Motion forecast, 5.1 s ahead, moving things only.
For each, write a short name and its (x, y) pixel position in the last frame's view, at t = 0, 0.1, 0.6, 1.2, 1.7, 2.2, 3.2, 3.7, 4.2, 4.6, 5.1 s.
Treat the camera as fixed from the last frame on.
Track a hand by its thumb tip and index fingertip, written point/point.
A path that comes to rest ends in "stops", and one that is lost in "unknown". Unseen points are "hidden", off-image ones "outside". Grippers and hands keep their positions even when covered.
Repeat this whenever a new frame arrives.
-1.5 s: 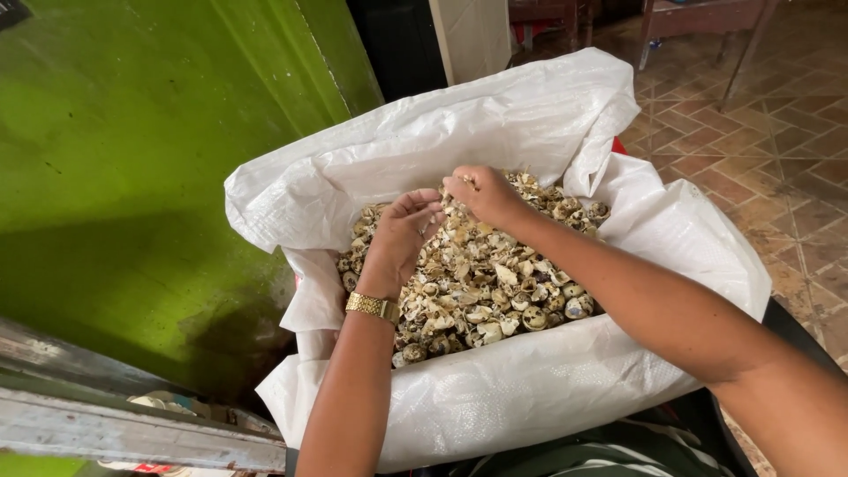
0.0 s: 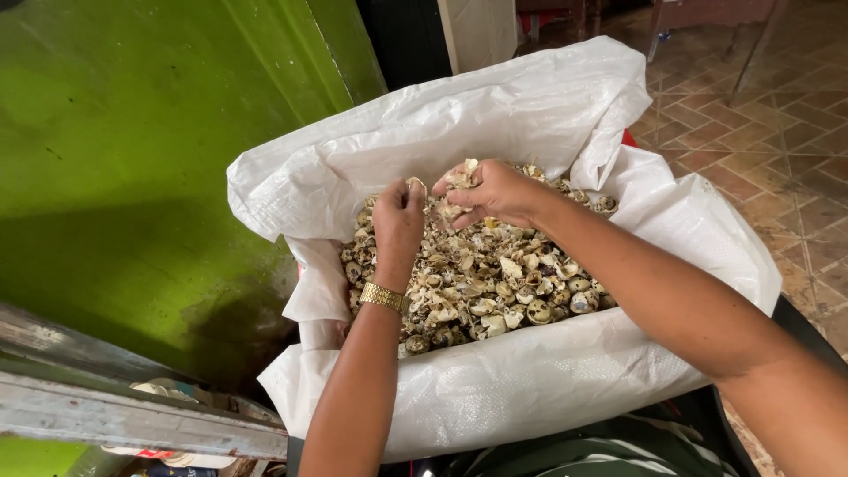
bunch of crushed quail eggshells: (462, 179) (461, 176) (458, 184) (460, 190) (443, 196) hidden hidden hidden hidden hidden hidden
left hand: (419, 187)/(420, 211) (419, 186)/(424, 211) (429, 189)/(434, 183) (426, 191)/(432, 198) (407, 184)/(421, 193) (377, 162)/(401, 185) (375, 174)/(387, 186) (442, 203)/(433, 182) (462, 211)/(444, 182) (444, 194)/(438, 188) (426, 192)/(439, 198)
right hand: (446, 197)/(437, 188) (448, 190)/(439, 189) (454, 189)/(442, 180) (456, 194)/(444, 181) (452, 189)/(439, 192) (435, 229)/(420, 220) (427, 296)/(404, 304) (443, 189)/(443, 188) (439, 188)/(445, 194) (442, 180)/(445, 200) (434, 196)/(436, 194)

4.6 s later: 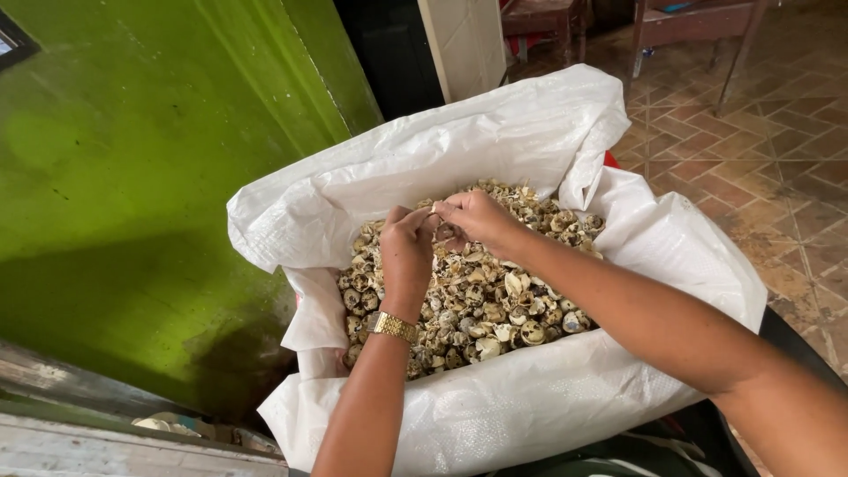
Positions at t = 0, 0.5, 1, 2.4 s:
left hand: (439, 217)/(433, 212) (421, 216)/(434, 221) (428, 218)/(432, 236) (440, 217)/(447, 233)
right hand: (435, 204)/(440, 223) (429, 219)/(431, 217) (426, 208)/(425, 209) (429, 208)/(440, 213)

